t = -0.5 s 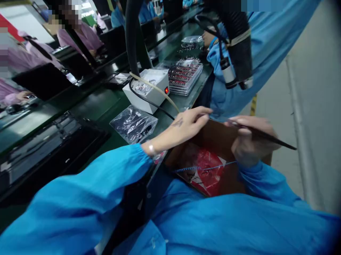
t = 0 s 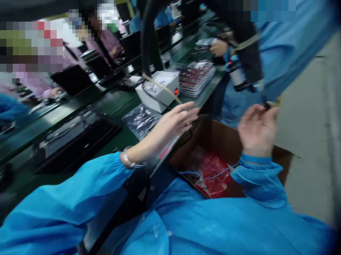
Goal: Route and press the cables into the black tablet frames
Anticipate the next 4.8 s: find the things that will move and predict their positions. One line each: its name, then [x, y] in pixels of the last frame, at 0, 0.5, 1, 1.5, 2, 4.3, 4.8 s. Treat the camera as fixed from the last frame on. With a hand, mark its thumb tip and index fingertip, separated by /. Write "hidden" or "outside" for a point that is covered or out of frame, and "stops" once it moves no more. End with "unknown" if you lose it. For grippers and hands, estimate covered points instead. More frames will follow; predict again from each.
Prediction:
black tweezers: [268, 106] [175, 133] [90, 158] [89, 162] [91, 161] hidden hidden
black tablet frame: hidden [84, 206] [69, 221] [70, 220] [71, 219] [72, 229] [72, 229]
left hand: [186, 113]/[194, 103] [86, 185]/[96, 176] [89, 186]/[103, 177] [90, 185]/[103, 176] [91, 185]/[103, 176] outside outside

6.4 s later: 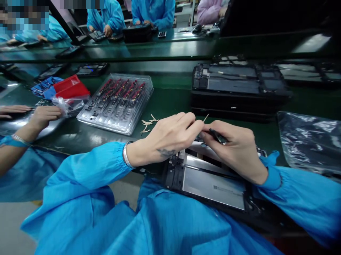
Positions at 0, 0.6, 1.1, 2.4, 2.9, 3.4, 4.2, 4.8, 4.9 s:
black tweezers: [217, 136] [215, 125] [237, 109] [254, 124] [248, 126] [243, 127] [236, 128] [262, 154] [264, 154]
black tablet frame: [213, 177] [213, 177] [213, 177] [213, 177] [213, 177] [213, 177] [213, 177] [217, 170] [217, 172]
thin black flex cable: [203, 130] [198, 128] [210, 106] [200, 138] [197, 143] [193, 147] [211, 119] [224, 152] [226, 152]
beige backing strip: [206, 118] [153, 120] hidden hidden hidden hidden hidden hidden hidden
left hand: [199, 128]/[191, 132] [143, 118]/[150, 117] [219, 115]/[208, 127] [200, 115]/[198, 121] [140, 175]/[143, 174] [168, 162]/[168, 154] [221, 116]/[212, 125] [191, 136]/[195, 134] [193, 138]/[197, 137]
right hand: [203, 133]/[199, 135] [196, 130]/[197, 131] [213, 113]/[208, 111] [218, 128]/[219, 128] unknown

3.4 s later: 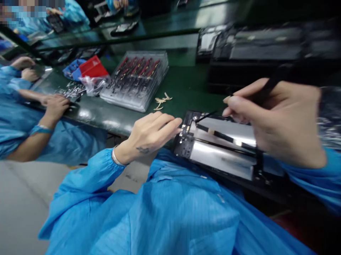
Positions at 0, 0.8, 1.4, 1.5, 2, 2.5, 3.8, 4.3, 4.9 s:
black tweezers: [269, 86] [260, 92] [289, 130] [291, 130] [287, 129] [286, 129] [278, 127] [272, 129] [248, 175]
black tablet frame: [226, 150] [226, 150] [229, 147] [229, 149] [227, 151] [227, 151] [226, 152] [224, 152] [231, 145]
thin black flex cable: [208, 115] [231, 82] [242, 128] [243, 130] [243, 127] [244, 127] [246, 127] [249, 126] [245, 125]
left hand: [181, 130]/[181, 123] [244, 74]/[232, 90] [206, 109]/[211, 109] [208, 111]/[213, 112] [219, 127]/[227, 126] [219, 125]/[227, 128] [221, 125]/[234, 123] [231, 126]/[244, 123] [241, 113]/[224, 119]
right hand: [232, 100]/[234, 104] [230, 94]/[231, 99] [263, 130]/[263, 136] [265, 130]/[265, 137] [263, 128]/[262, 133] [264, 127]/[263, 133] [261, 126]/[268, 137] [260, 127]/[265, 135] [261, 186]/[211, 151]

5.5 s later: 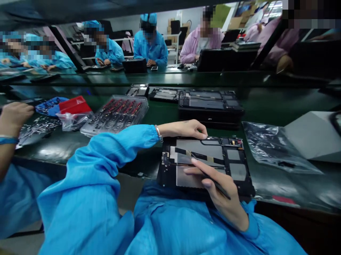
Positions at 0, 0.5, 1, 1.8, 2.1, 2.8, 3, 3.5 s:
black tweezers: [213, 181] [284, 160] [294, 156] [263, 154] [310, 141] [225, 183] [212, 185] [211, 184]
black tablet frame: [205, 164] [214, 134] [245, 125] [223, 146] [251, 102] [209, 168] [206, 169] [199, 163]
black foam sheet: hidden [194, 171] [194, 171] [194, 171] [194, 171] [194, 171] [194, 171] [173, 133]
thin black flex cable: [212, 143] hidden hidden hidden hidden [207, 148] [207, 151] [207, 146]
left hand: [209, 140]/[205, 142] [206, 120]/[207, 119] [211, 115]/[194, 131] [201, 123]/[188, 134] [206, 115]/[193, 119] [171, 133]/[173, 127] [162, 143]/[164, 139] [172, 145]/[167, 131]
right hand: [204, 182]/[194, 162] [249, 152]/[245, 142] [265, 137]/[264, 133] [241, 143]/[234, 140] [263, 121]/[272, 123] [215, 193]/[203, 185] [211, 191]/[199, 182] [198, 190]/[195, 177]

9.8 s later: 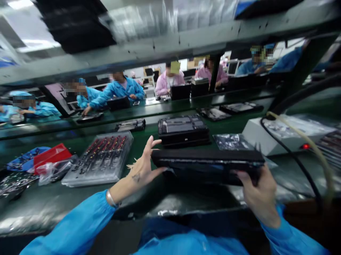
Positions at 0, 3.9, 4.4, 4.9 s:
black tweezers: hidden hidden [258, 141] [304, 172]
black tablet frame: hidden hidden [180, 160] [186, 181]

